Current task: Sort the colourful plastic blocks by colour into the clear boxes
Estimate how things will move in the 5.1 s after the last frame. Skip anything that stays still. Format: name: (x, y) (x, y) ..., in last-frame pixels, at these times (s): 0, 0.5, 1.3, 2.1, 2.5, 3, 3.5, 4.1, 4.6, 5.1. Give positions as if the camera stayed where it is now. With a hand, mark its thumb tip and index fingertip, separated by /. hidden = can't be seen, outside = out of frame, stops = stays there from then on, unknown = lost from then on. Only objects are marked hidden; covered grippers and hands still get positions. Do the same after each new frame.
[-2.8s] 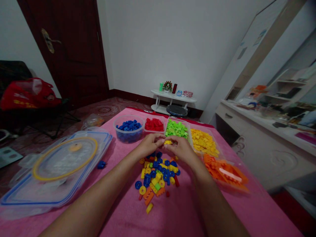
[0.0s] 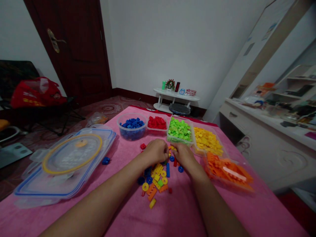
small orange blocks: hidden hidden hidden hidden hidden hidden (171, 146) (162, 139) (187, 140) hidden
left hand: (166, 154)/(167, 156) (168, 138)/(168, 138) (172, 134)/(170, 132) (162, 139)/(166, 137) (153, 142)/(155, 140) (151, 146)/(152, 145) (148, 157)/(152, 154) (158, 137)/(159, 136) (166, 133)/(169, 133) (157, 141)/(159, 140)
right hand: (175, 150)/(170, 146) (173, 141)/(172, 138) (166, 139)/(166, 137) (215, 131)/(218, 130) (169, 148)/(171, 146) (168, 149)/(166, 147) (169, 147)/(168, 146) (166, 139)/(165, 140) (182, 130)/(181, 131) unknown

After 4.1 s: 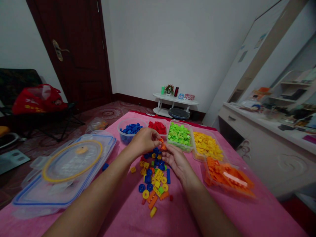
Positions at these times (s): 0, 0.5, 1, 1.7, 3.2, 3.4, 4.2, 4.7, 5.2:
small orange blocks: (162, 145) (186, 145) hidden hidden hidden hidden hidden hidden hidden
small orange blocks: hidden hidden hidden hidden (166, 148) (166, 152) (200, 149) (211, 162) hidden
left hand: (158, 142)/(159, 142) (166, 138)/(168, 138) (157, 146)/(159, 145) (151, 151)/(155, 148) (167, 145)/(163, 145) (165, 140)/(162, 143) (163, 141)/(161, 142) (163, 142)/(162, 145) (142, 149)/(146, 148)
right hand: (166, 144)/(165, 145) (182, 136)/(180, 136) unknown

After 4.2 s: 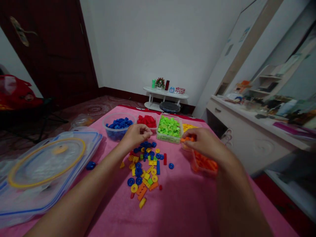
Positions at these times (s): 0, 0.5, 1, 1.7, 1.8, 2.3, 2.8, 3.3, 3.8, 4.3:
small orange blocks: (187, 140) (197, 150) hidden hidden hidden hidden hidden hidden hidden hidden
small red blocks: hidden hidden hidden (144, 136) (143, 139) (149, 148) hidden hidden hidden hidden
long orange block: (154, 186) (154, 186) (154, 186) (154, 186) (154, 186) (154, 186) (154, 186) (154, 186) (163, 176) (162, 175)
left hand: (152, 133)/(150, 136) (152, 135)/(151, 138) (131, 144)/(135, 142) (149, 129)/(151, 131) (151, 130)/(153, 133) (157, 135)/(161, 140) (155, 109)/(155, 109) (129, 197)/(142, 153) (165, 174)/(161, 145) (144, 137)/(145, 136)
right hand: (187, 142)/(182, 141) (201, 148)/(199, 142) (166, 150)/(160, 149) (166, 159)/(163, 155) (167, 158)/(162, 154) (163, 135)/(161, 128) (166, 134)/(163, 130) (158, 143)/(154, 142) (163, 139)/(159, 139) (166, 148)/(163, 147)

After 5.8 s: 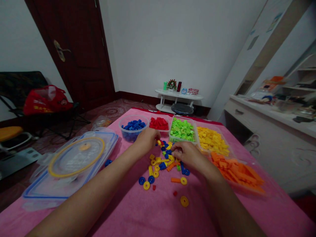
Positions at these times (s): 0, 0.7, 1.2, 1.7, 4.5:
left hand: (156, 140)/(160, 139) (166, 118)/(164, 116) (165, 129)/(167, 127) (165, 128)/(167, 128) unknown
right hand: (176, 153)/(172, 155) (176, 150)/(174, 151) (177, 150)/(174, 151) (177, 149)/(175, 150) (132, 124)/(129, 124)

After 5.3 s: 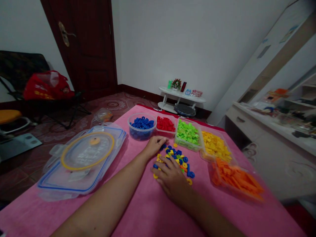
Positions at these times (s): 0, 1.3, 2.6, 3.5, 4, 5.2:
small yellow blocks: hidden hidden hidden (177, 161) (184, 148) hidden
left hand: (167, 139)/(170, 141) (163, 157)/(164, 155) (167, 140)/(168, 143) (168, 150)/(168, 148) (170, 146)/(170, 145) (171, 149)/(175, 149)
right hand: (157, 182)/(150, 174) (172, 148)/(170, 144) unknown

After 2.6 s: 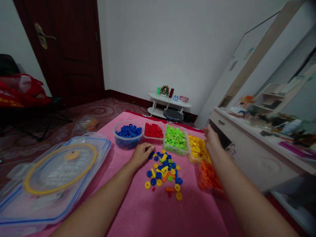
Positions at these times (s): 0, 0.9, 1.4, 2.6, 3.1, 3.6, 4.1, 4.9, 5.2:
small yellow blocks: hidden (165, 168) (170, 154) hidden hidden hidden hidden hidden hidden
small green blocks: hidden hidden hidden hidden hidden hidden hidden (169, 150) (174, 165)
left hand: (154, 147)/(156, 150) (156, 157)/(156, 155) (158, 153)/(158, 151) (159, 156)/(163, 156) (162, 163)/(162, 161) (166, 163)/(167, 162) (160, 159)/(160, 158) (166, 150)/(166, 151) (175, 157)/(175, 157)

